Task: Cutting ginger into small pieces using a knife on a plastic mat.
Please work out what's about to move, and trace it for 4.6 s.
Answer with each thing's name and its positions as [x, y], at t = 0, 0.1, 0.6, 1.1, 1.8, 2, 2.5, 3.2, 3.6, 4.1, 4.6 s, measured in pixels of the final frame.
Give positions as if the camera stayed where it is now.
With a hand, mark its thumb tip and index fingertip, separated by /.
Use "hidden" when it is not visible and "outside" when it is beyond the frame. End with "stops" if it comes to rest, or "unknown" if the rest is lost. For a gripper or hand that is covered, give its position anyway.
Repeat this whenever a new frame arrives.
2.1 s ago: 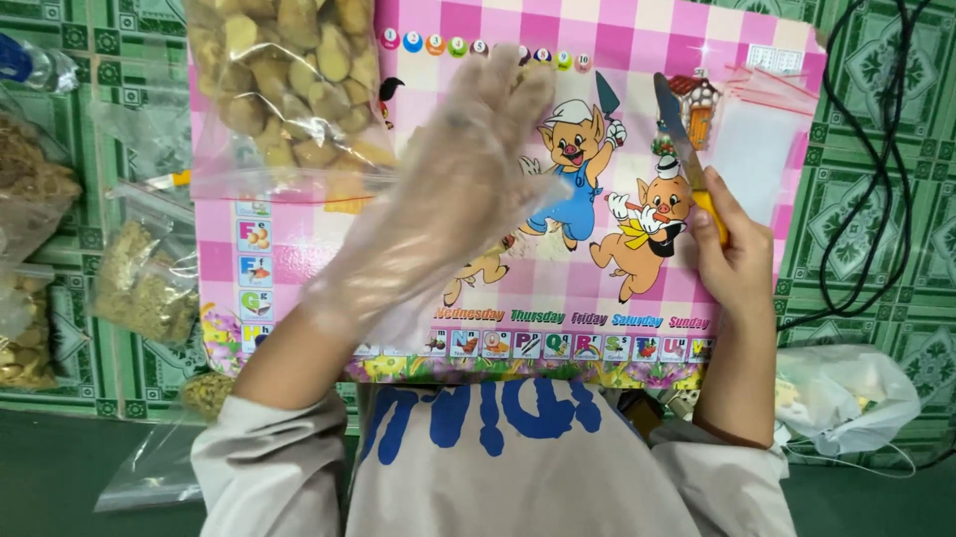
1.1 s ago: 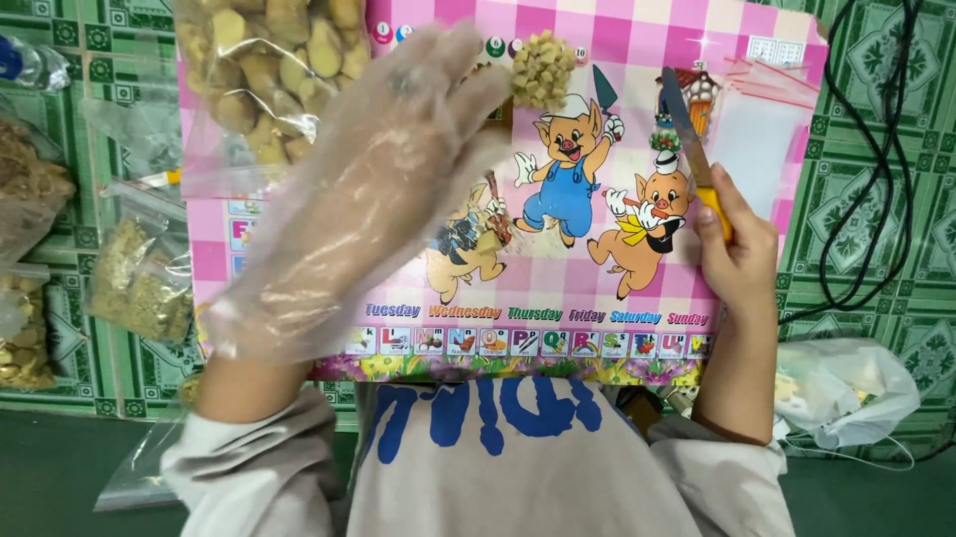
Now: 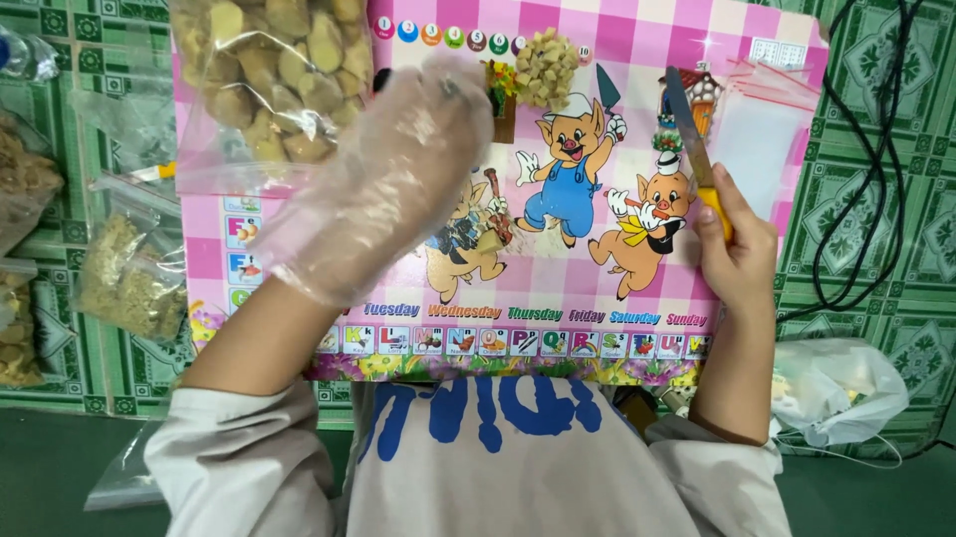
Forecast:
yellow-handled knife: [698, 157] [697, 156] [619, 278] [558, 286] [547, 287] [548, 288] [551, 290] [572, 295] [602, 299] [581, 306] [583, 296]
left hand: [412, 65]/[429, 61] [444, 91]/[446, 81] [480, 271]/[483, 216] [487, 300]/[473, 205] [496, 291]/[476, 208] [492, 294]/[479, 207] [489, 283]/[480, 199] [497, 259]/[503, 221] [492, 259]/[496, 216] [477, 275]/[488, 216] [496, 283]/[477, 221]
right hand: [706, 210]/[717, 171] [706, 211]/[716, 171] [652, 305]/[637, 286] [600, 313]/[573, 287] [584, 316]/[558, 288] [582, 317]/[557, 288] [581, 317]/[551, 282] [619, 333]/[584, 296] [662, 330]/[620, 299] [635, 330]/[598, 302] [633, 331]/[600, 297]

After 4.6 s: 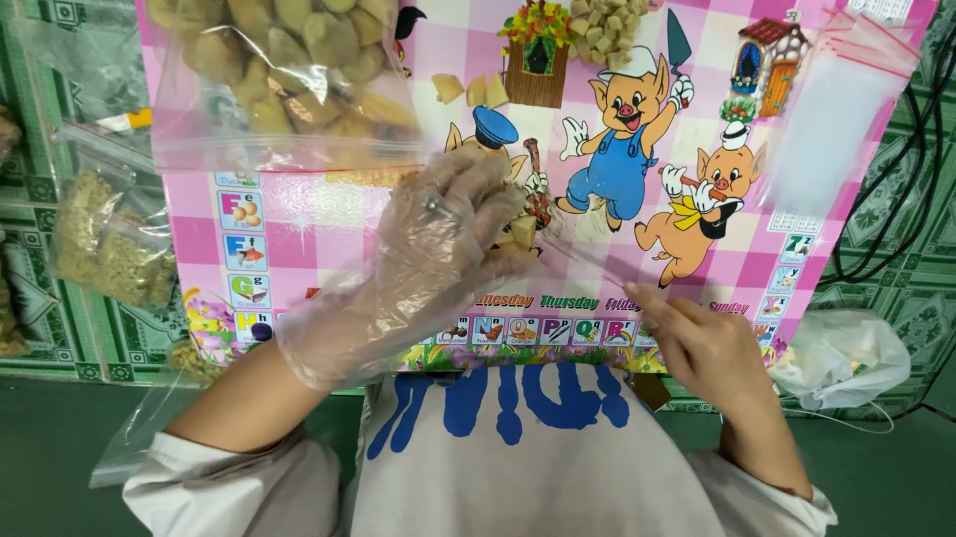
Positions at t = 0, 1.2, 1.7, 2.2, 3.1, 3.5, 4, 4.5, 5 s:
yellow-handled knife: [615, 279] [595, 270] [596, 264] [594, 261] [603, 278] [599, 263] [597, 256] [599, 254] [641, 268]
left hand: [534, 273]/[519, 203] [531, 305]/[524, 210] [526, 290]/[520, 196] [537, 260]/[557, 226] [533, 314]/[526, 217] [516, 301]/[535, 221] [533, 286]/[530, 207] [552, 259]/[570, 211] [537, 257]/[557, 213]
right hand: [668, 319]/[636, 283] [626, 285]/[603, 267] [631, 280]/[599, 259] [633, 287]/[602, 255] [660, 294]/[617, 282] [640, 276]/[607, 259] [640, 268]/[603, 252] [646, 271]/[606, 246] [714, 302]/[660, 258]

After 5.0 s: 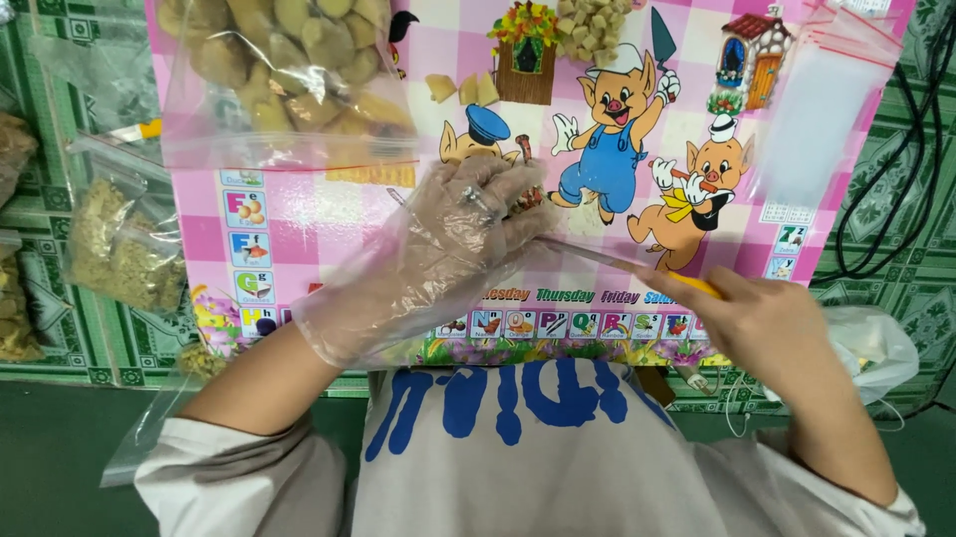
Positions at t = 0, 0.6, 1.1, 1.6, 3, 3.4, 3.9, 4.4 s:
yellow-handled knife: [633, 267] [624, 258] [612, 257] [599, 251] [586, 263] [701, 291] [781, 127] [802, 111]
left hand: [528, 254]/[546, 211] [513, 281]/[522, 204] [519, 279]/[524, 199] [507, 281]/[522, 201] [536, 252]/[555, 222] [541, 263]/[563, 203] [545, 225]/[557, 203] [636, 14]/[636, 23]
right hand: [706, 299]/[651, 256] [683, 286]/[644, 256] [665, 280]/[628, 256] [653, 270]/[610, 248] [631, 282]/[599, 255] [749, 321]/[722, 289] [783, 189]/[805, 145] [796, 169]/[827, 124]

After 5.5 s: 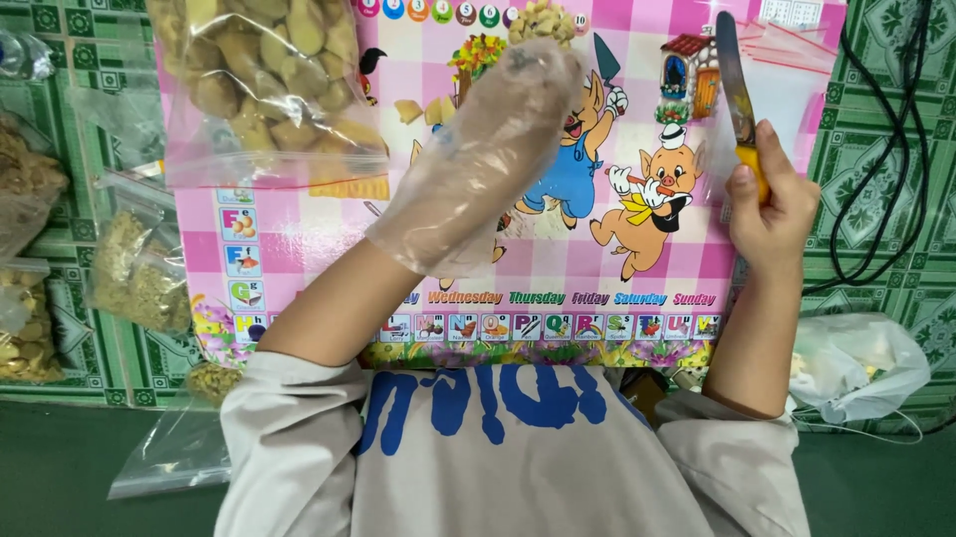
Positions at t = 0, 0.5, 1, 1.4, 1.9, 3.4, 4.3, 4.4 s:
ginger slice pieces: hidden hidden hidden [585, 125] [589, 140] [548, 120] [581, 133] [582, 135]
left hand: [535, 85]/[557, 64] [555, 59]/[547, 89] [567, 128]/[558, 129] [591, 101]/[605, 108] [597, 118]/[583, 133] [589, 143]/[582, 118] [564, 63]/[592, 75] [562, 60]/[588, 82]

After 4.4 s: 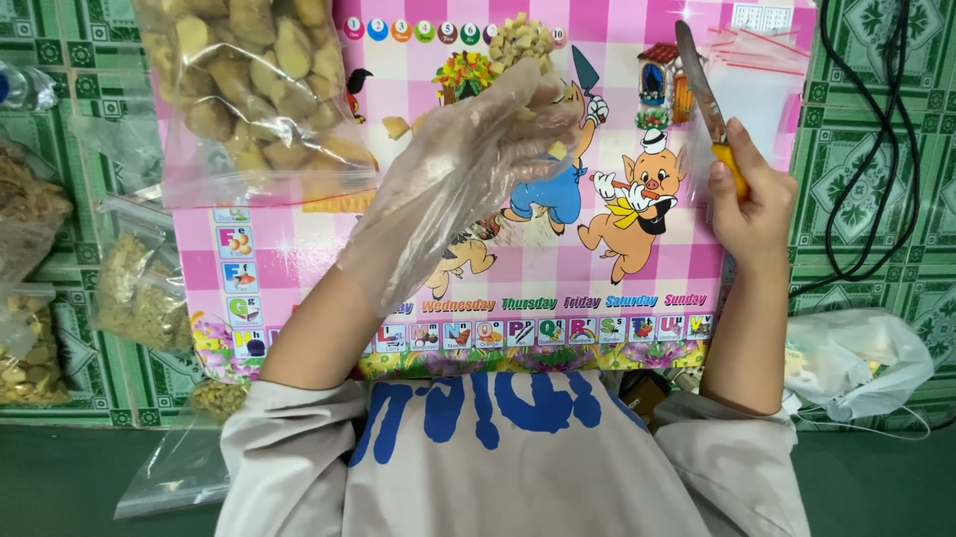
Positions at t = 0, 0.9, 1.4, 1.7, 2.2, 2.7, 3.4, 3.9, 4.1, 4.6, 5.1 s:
yellow-handled knife: [711, 113] [711, 111] [708, 117] [663, 140] [640, 183] [610, 173] [604, 176] [618, 183] [647, 199] [614, 179] [620, 181]
left hand: [527, 78]/[559, 96] [564, 90]/[582, 101] [568, 214]/[582, 96] [558, 182]/[542, 103] [540, 217]/[521, 125] [536, 217]/[511, 130] [549, 214]/[533, 113] [565, 126]/[590, 77] [553, 152]/[570, 90] [543, 180]/[534, 93] [544, 184]/[530, 104]
right hand: [720, 165]/[731, 124] [722, 163]/[732, 123] [717, 166]/[727, 124] [689, 179]/[685, 139] [679, 211]/[654, 178] [673, 207]/[632, 171] [671, 211]/[629, 177] [681, 230]/[643, 187] [717, 228]/[672, 195] [670, 217]/[633, 180] [675, 220]/[645, 185]

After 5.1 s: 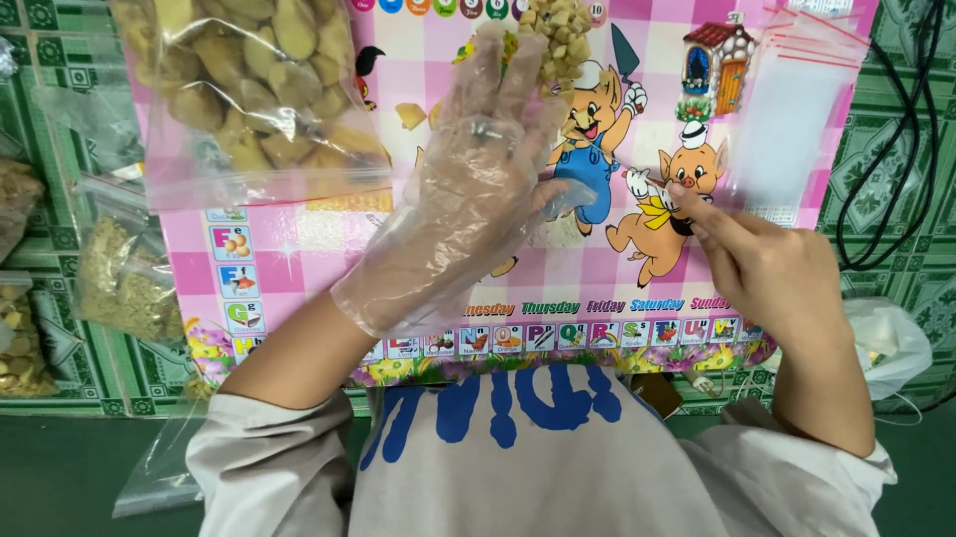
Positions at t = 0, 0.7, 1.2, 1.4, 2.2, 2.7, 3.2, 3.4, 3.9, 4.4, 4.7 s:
yellow-handled knife: [654, 179] [631, 173] [652, 182] [647, 171] [702, 172] [755, 136] [764, 125] [732, 138] [685, 99] [668, 100] [666, 102]
left hand: [578, 183]/[571, 95] [569, 183]/[576, 86] [580, 165]/[609, 90] [582, 169]/[592, 94] [604, 162]/[608, 61] [629, 25]/outside [491, 50]/outside [498, 155]/[521, 112] [531, 252]/[559, 199] [520, 203]/[548, 161] [535, 150]/[533, 110]
right hand: [711, 223]/[683, 185] [696, 228]/[660, 180] [686, 217]/[662, 177] [718, 218]/[672, 174] [762, 222]/[737, 184] [785, 197]/[789, 146] [784, 184]/[791, 136] [758, 190]/[758, 144] [703, 156]/[708, 105] [698, 143]/[699, 93] [697, 151]/[694, 99]

